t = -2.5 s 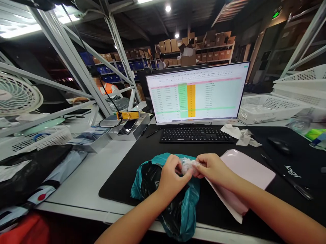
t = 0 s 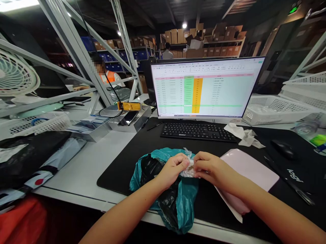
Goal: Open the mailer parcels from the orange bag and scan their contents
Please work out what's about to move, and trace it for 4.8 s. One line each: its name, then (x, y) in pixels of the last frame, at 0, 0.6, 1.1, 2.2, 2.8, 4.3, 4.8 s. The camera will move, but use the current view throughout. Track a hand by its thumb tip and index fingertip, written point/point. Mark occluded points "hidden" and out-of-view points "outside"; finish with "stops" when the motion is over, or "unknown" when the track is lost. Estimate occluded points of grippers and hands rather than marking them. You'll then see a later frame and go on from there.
clear bubble wrap: (189, 166) (192, 161) (194, 161) (195, 160) (192, 154) (152, 183) (176, 187)
small white-capped bottle: hidden (193, 164) hidden (194, 157) hidden hidden (210, 139)
left hand: (191, 159)/(186, 169) (186, 159)/(185, 160) (191, 164)/(192, 161) (192, 167)/(192, 167) (192, 165)/(187, 149) (147, 187)/(143, 199) (160, 199)/(166, 194)
right hand: (195, 174)/(195, 174) (196, 165)/(198, 170) (198, 162)/(197, 164) (202, 166)/(202, 170) (206, 154)/(205, 148) unknown

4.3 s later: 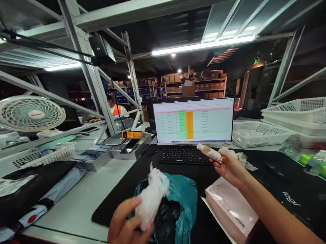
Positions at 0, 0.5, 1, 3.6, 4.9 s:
clear bubble wrap: (152, 197) (169, 207) hidden (126, 182) (126, 182)
small white-capped bottle: hidden (200, 161) (198, 167) (181, 187) (176, 183)
left hand: (146, 211)/(142, 221) (158, 230)/(164, 224) unknown

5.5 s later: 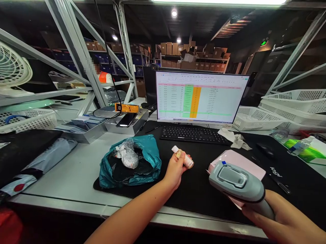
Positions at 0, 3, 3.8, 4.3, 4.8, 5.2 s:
small white-capped bottle: (183, 157) (236, 213) (265, 146) hidden hidden hidden
pink product pack: (237, 171) (237, 171) (243, 177) (240, 175) (246, 185) (217, 190)
gray barcode scanner: (238, 185) (320, 178) stops
left hand: (185, 150)/(185, 154) (260, 242)/(243, 203) (222, 170)/(211, 165) (217, 173)/(210, 166) (234, 198)/(220, 181) (211, 202)/(193, 181)
right hand: (241, 207)/(233, 195) (236, 230)/(226, 209) (265, 142)/(265, 148) (244, 131)/(244, 134) (251, 170)/(248, 158) (245, 145)/(244, 136)

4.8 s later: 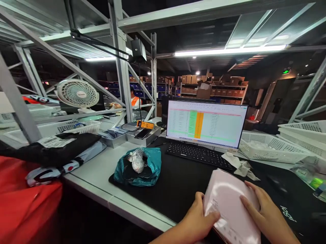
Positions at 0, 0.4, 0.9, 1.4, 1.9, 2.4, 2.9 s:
pink product pack: (232, 207) (194, 195) (193, 194) (189, 188) stops
left hand: (217, 216)/(210, 200) (189, 207)/(182, 192) (184, 186)/(182, 188) (178, 183)/(175, 180) stops
right hand: (243, 195)/(244, 183) (241, 169)/(242, 160) (272, 181)/(274, 175) (275, 182)/(277, 178) (276, 181)/(282, 176) (218, 159)/(216, 155) (208, 151)/(206, 151)

